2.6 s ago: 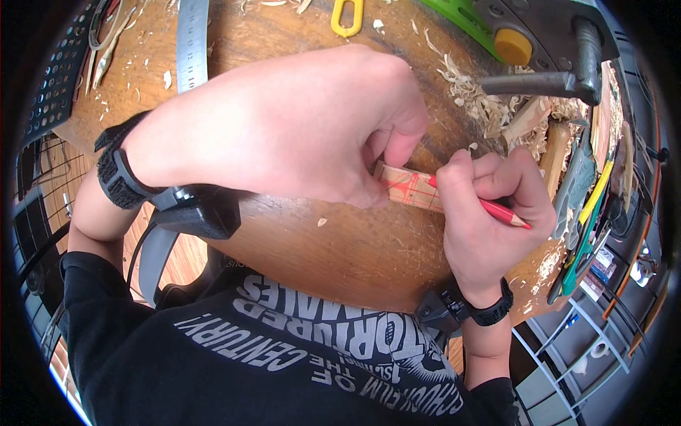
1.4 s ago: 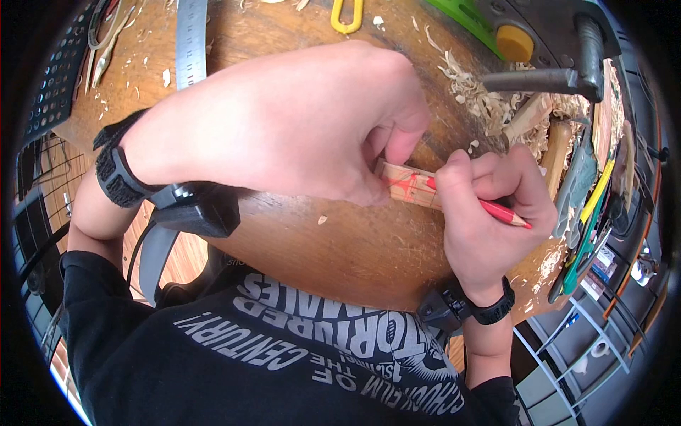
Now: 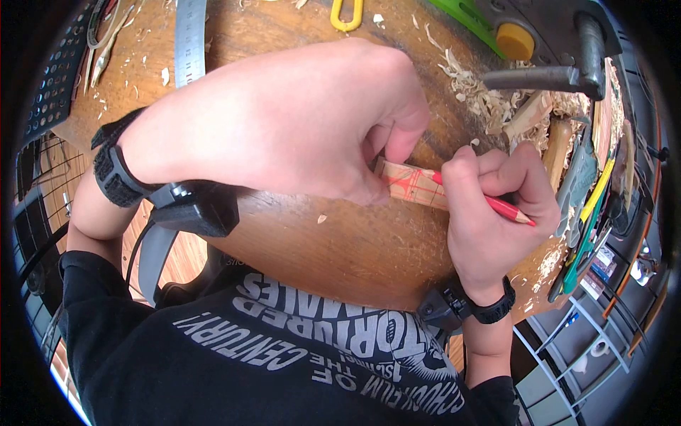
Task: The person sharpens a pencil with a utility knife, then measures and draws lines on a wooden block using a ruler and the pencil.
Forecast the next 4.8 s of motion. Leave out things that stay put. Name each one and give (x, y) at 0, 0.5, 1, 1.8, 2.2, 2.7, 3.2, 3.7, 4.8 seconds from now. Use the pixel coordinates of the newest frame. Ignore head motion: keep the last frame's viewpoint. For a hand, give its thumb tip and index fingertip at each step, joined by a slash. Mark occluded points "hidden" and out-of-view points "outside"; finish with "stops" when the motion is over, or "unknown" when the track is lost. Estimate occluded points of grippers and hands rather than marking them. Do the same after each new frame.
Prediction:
red double-ended pencil: (479, 198) (480, 200) (478, 197) (482, 198) (503, 204) (528, 203) (516, 214) (530, 221) (517, 212)
wooden block with red grid lines: (432, 191) (431, 191) (431, 191) (432, 191) (436, 192) (455, 194) (460, 180) (473, 140) (429, 141)
left hand: (377, 185)/(378, 160) (377, 186)/(376, 158) (376, 188)/(375, 160) (376, 186)/(377, 159) (375, 189)/(376, 161) (373, 189)/(377, 159) (375, 201)/(364, 165) (387, 189)/(396, 163) (399, 147)/(448, 123)
right hand: (457, 153)/(487, 197) (457, 157)/(491, 199) (456, 153)/(488, 199) (459, 153)/(492, 194) (482, 143)/(518, 195) (506, 153)/(535, 181) (527, 168)/(473, 192) (557, 177)/(492, 205) (544, 169)/(494, 180)

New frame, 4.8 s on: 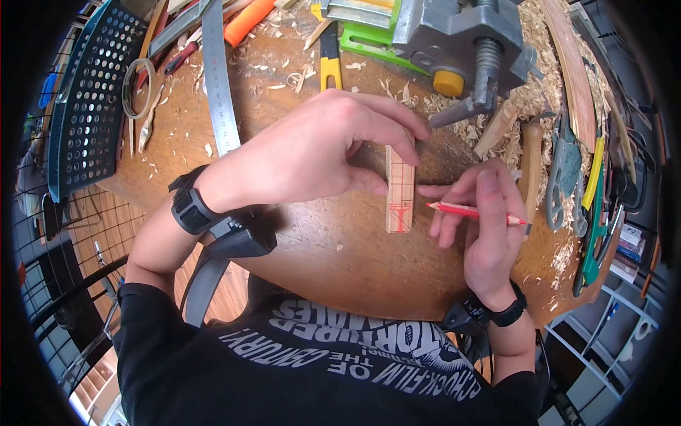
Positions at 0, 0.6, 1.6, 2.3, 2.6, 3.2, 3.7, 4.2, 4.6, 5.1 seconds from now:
red double-ended pencil: (477, 213) (495, 193) (453, 207) (455, 206) (472, 204) (492, 200) (506, 203) (507, 205) (506, 201) (502, 200)
left hand: (383, 185)/(413, 160) (390, 172)/(413, 148) (392, 170)/(408, 154) (393, 171)/(403, 159) (404, 156)/(402, 147) (391, 109)/(384, 115) (394, 88)/(379, 103) (396, 77)/(378, 90) (392, 67)/(389, 72) (375, 44)/(367, 77)
right hand: (489, 174)/(456, 193) (473, 167)/(489, 179) (421, 181)/(451, 194) (424, 174)/(450, 196) (454, 166)/(469, 190) (495, 156)/(491, 181) (507, 159)/(497, 194) (505, 159)/(494, 192) (509, 160)/(493, 190) (498, 163)/(489, 182)

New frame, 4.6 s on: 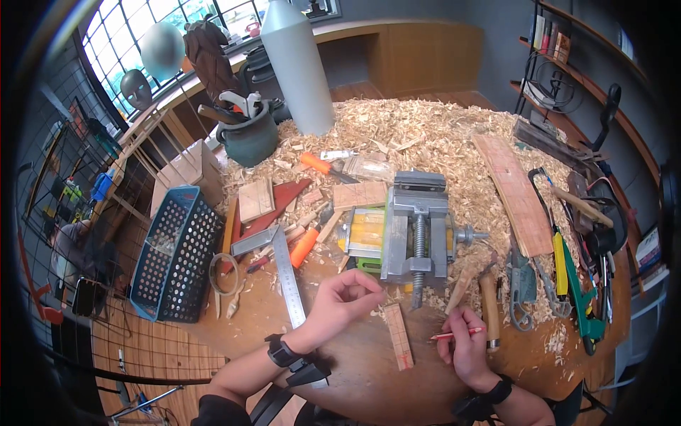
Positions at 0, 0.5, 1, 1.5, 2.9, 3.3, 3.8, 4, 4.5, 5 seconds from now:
red double-ended pencil: (458, 333) (454, 334) (453, 341) (449, 341) (421, 347) stops
left hand: (380, 290)/(379, 292) (371, 280)/(370, 296) (373, 283)/(359, 295) (374, 282)/(369, 290) (394, 329)/(394, 307) (393, 329)/(395, 309) (396, 331)/(397, 311) (395, 332)/(396, 313) stops
right hand: (453, 312)/(449, 330) (446, 316)/(445, 327) (432, 329)/(446, 337) (428, 333)/(443, 336) (402, 336)/(420, 344) stops

